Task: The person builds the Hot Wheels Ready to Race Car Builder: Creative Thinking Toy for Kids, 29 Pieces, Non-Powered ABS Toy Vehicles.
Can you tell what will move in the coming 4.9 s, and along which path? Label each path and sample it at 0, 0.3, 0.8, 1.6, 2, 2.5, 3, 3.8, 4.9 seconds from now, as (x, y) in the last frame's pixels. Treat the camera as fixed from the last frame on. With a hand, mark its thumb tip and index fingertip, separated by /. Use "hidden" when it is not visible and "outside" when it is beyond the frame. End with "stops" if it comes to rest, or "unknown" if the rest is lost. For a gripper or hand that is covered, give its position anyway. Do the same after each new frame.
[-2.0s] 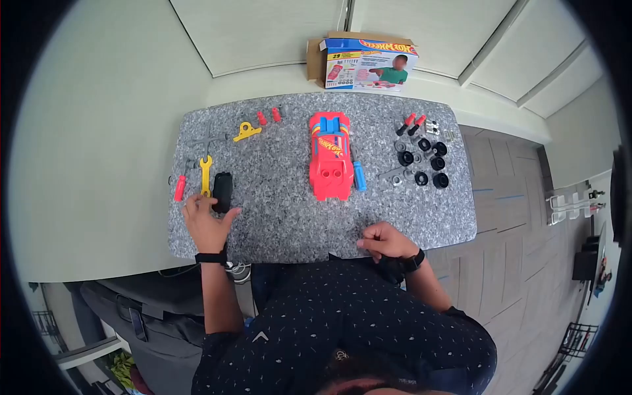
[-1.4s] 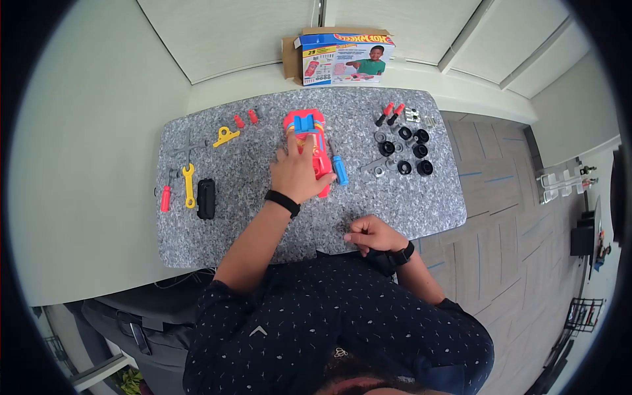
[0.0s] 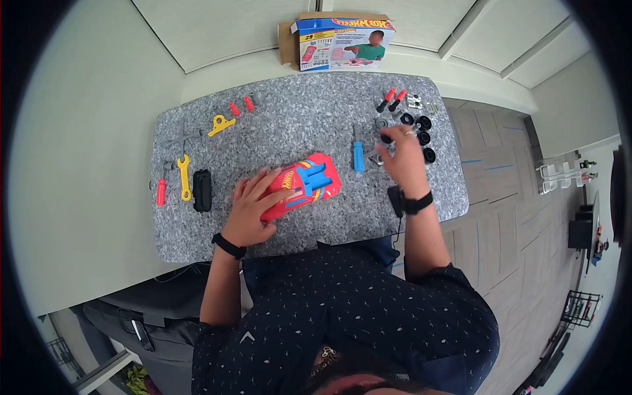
red toy car body: (294, 187) (302, 189) (304, 187) (290, 200) (292, 197) (295, 194) (294, 197) (283, 200) (284, 200)
black toy wheel: (386, 137) (387, 134) (383, 127) (336, 192) (336, 186) (337, 184) (331, 195) (326, 198) (325, 197)
gray wheel rim: (399, 134) (399, 134) (399, 134) (399, 134) (399, 134) (399, 134) (399, 134) (399, 134) (330, 198)
left hand: (268, 222)/(291, 192) (275, 220)/(301, 193) (282, 222)/(300, 186) (263, 225)/(262, 197) (272, 226)/(264, 194) (272, 223)/(263, 193) (276, 220)/(268, 178) (314, 206)/(316, 182) (332, 212)/(315, 186)
right hand: (377, 150)/(384, 131) (385, 143)/(390, 124) (380, 140)/(382, 116) (339, 207)/(330, 183) (337, 203)/(333, 172) (403, 152)/(407, 137) (337, 202)/(325, 181) (406, 138)/(407, 124) (329, 199)/(328, 187)

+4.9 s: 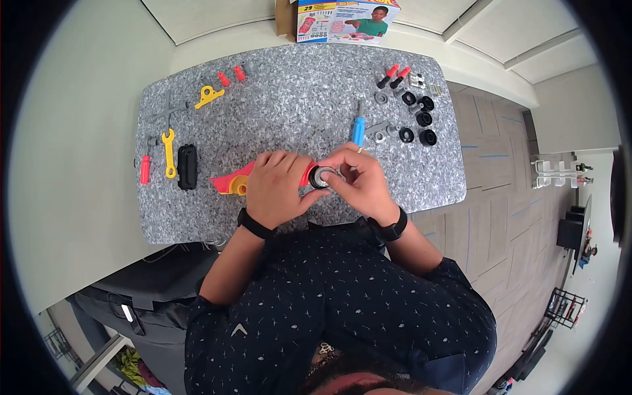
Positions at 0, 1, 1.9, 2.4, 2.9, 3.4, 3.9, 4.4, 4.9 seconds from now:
blue screwdriver: (357, 129) (357, 129) (357, 129) (357, 129) (357, 129) (358, 128) (347, 171) (340, 178) (337, 176)
gray screw: (414, 108) (414, 108) (363, 147) (327, 177) (323, 180) (323, 180) (323, 180) (319, 181) hidden
right hand: (324, 179)/(322, 166) (317, 192)/(317, 169) (408, 112)/(419, 97) (329, 176)/(321, 175) (355, 151)/(355, 136) (355, 146)/(356, 128) (338, 187)/(348, 157) (331, 193)/(344, 166) (327, 192)/(324, 160)

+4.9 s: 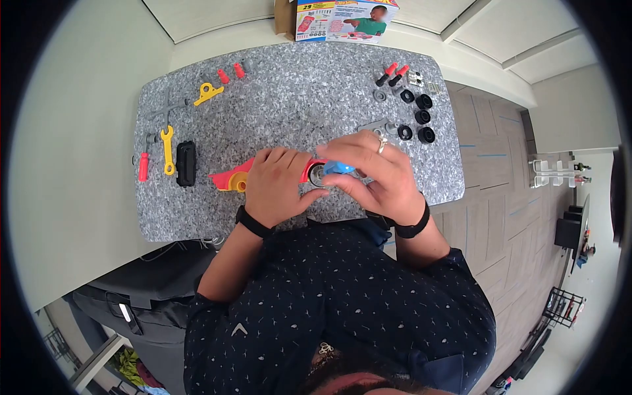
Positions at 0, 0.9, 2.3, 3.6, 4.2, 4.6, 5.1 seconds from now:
blue screwdriver: (338, 169) (335, 164) (337, 161) (357, 154) (425, 139) (441, 136) (344, 203)
black toy wheel: (426, 134) (426, 134) (426, 134) (426, 134) (426, 135) (426, 130) (287, 200)
left hand: (323, 191)/(308, 158) (323, 178)/(316, 163) (321, 174)/(323, 146) (327, 190)/(331, 154) (322, 186)/(326, 145) (290, 194)/(279, 152) (303, 212)/(292, 172)
right hand: (327, 187)/(324, 154) (336, 167)/(320, 143) (323, 174)/(324, 147) (356, 148)/(354, 129) (419, 141)/(434, 126) (419, 135)/(432, 122) (308, 216)/(313, 186)

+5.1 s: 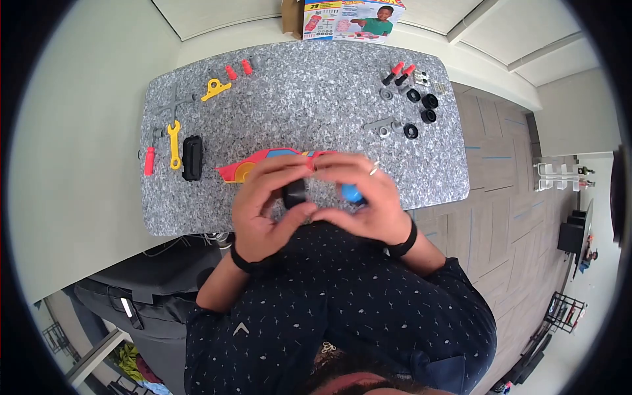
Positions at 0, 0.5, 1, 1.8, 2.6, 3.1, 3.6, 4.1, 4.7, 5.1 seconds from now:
red toy car body: (278, 160) (278, 160) (278, 165) (309, 166) (309, 165) (310, 167) (301, 167) (301, 167) (305, 170) (304, 173)
blue screwdriver: (353, 194) (420, 137) (419, 134) (299, 177) (408, 118) (386, 131) (352, 151) (349, 154) (276, 173) (267, 178)
black toy wheel: (326, 165) (326, 165) (324, 165) (353, 159) (354, 162) (355, 165) hidden hidden (355, 165) (356, 161)
black toy wheel: (294, 194) (234, 182) (246, 178) (278, 181) (280, 180) (279, 179) (280, 181) (280, 181) (276, 185) hidden
gray wheel rim: (326, 166) (326, 166) (325, 166) (354, 160) (355, 163) (355, 167) hidden hidden (355, 165) (356, 162)
black wheel rim: (411, 131) (411, 131) (413, 132) (281, 180) (280, 180) (279, 180) (279, 180) (280, 180) hidden hidden
gray screw: (328, 166) (328, 166) (326, 166) (357, 160) (358, 164) (357, 167) hidden hidden (357, 166) (357, 162)
black screw: (388, 79) (388, 79) (388, 79) (388, 79) (388, 79) (387, 82) (309, 161) (271, 176) (268, 184) hidden
left hand: (310, 205)/(300, 164) (250, 196)/(236, 165) (258, 193)/(251, 159) (291, 192)/(272, 149) (296, 195)/(276, 150) (297, 198)/(275, 150) (287, 195)/(278, 173) (273, 185)/(271, 167) stops
right hand: (315, 209)/(320, 178) (405, 142)/(413, 125) (410, 134)/(412, 123) (281, 183)/(281, 169) (384, 116)/(389, 99) (382, 96)/(385, 76) (318, 164)/(307, 149) (364, 122)/(326, 118) (272, 172)/(249, 181) (273, 182)/(240, 172)

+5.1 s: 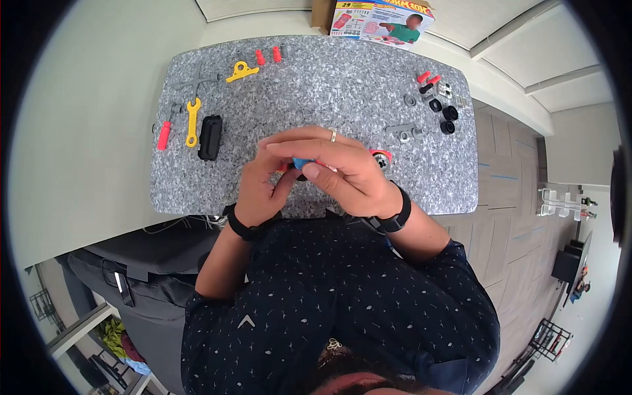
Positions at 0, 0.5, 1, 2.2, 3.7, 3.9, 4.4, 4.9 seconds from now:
red toy car body: (331, 165) (331, 162) (332, 161) (334, 166) (346, 105) (346, 131) (350, 161) (353, 165)
blue screwdriver: (302, 163) (308, 159) (293, 154) (300, 165) (409, 174) (415, 166) (414, 164) (456, 152)
black toy wheel: (381, 160) hidden hidden hidden (358, 160) (361, 171) hidden hidden
black toy wheel: hidden hidden hidden hidden (284, 123) (285, 144) hidden hidden
left hand: (297, 176)/(296, 157) (304, 175)/(302, 150) (299, 175)/(299, 156) (311, 184)/(307, 159) (338, 134)/(308, 73) (325, 150)/(303, 106) (317, 179)/(317, 154) (313, 179)/(314, 159)
right hand: (306, 169)/(276, 153) (310, 163)/(295, 148) (298, 165)/(294, 154) (296, 178)/(288, 154) (392, 167)/(397, 139) (389, 166)/(397, 138) (391, 169)/(394, 148) (442, 149)/(446, 132)

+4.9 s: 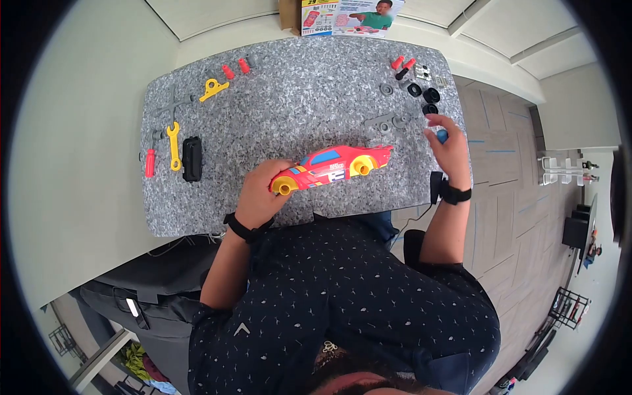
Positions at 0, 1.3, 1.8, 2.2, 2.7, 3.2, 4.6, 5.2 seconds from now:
red toy car body: (329, 168) (334, 163) (335, 167) (339, 167) (339, 167) (340, 169) (341, 163) (335, 167)
blue screwdriver: (441, 136) (308, 194) (446, 126) (423, 100) (408, 94) (390, 86) (321, 198) (425, 129)
black toy wheel: (430, 110) (284, 188) (295, 190) (300, 194) (299, 194) (302, 198) (296, 197) (297, 194)
gray wheel rim: (386, 89) (386, 89) (386, 89) (386, 89) (386, 89) hidden (297, 196) (297, 194)
left hand: (293, 187)/(291, 167) (295, 191)/(292, 164) (300, 189)/(297, 169) (304, 190)/(301, 170) (303, 191)/(301, 172) (306, 198)/(306, 171) (313, 205)/(306, 174) (314, 204)/(304, 172)
right hand: (425, 135)/(428, 117) (295, 205)/(295, 189) (428, 119)/(435, 111) (413, 101)/(418, 88) (396, 98)/(401, 85) (391, 89)/(386, 80) (304, 207)/(301, 191) (406, 122)/(409, 108)

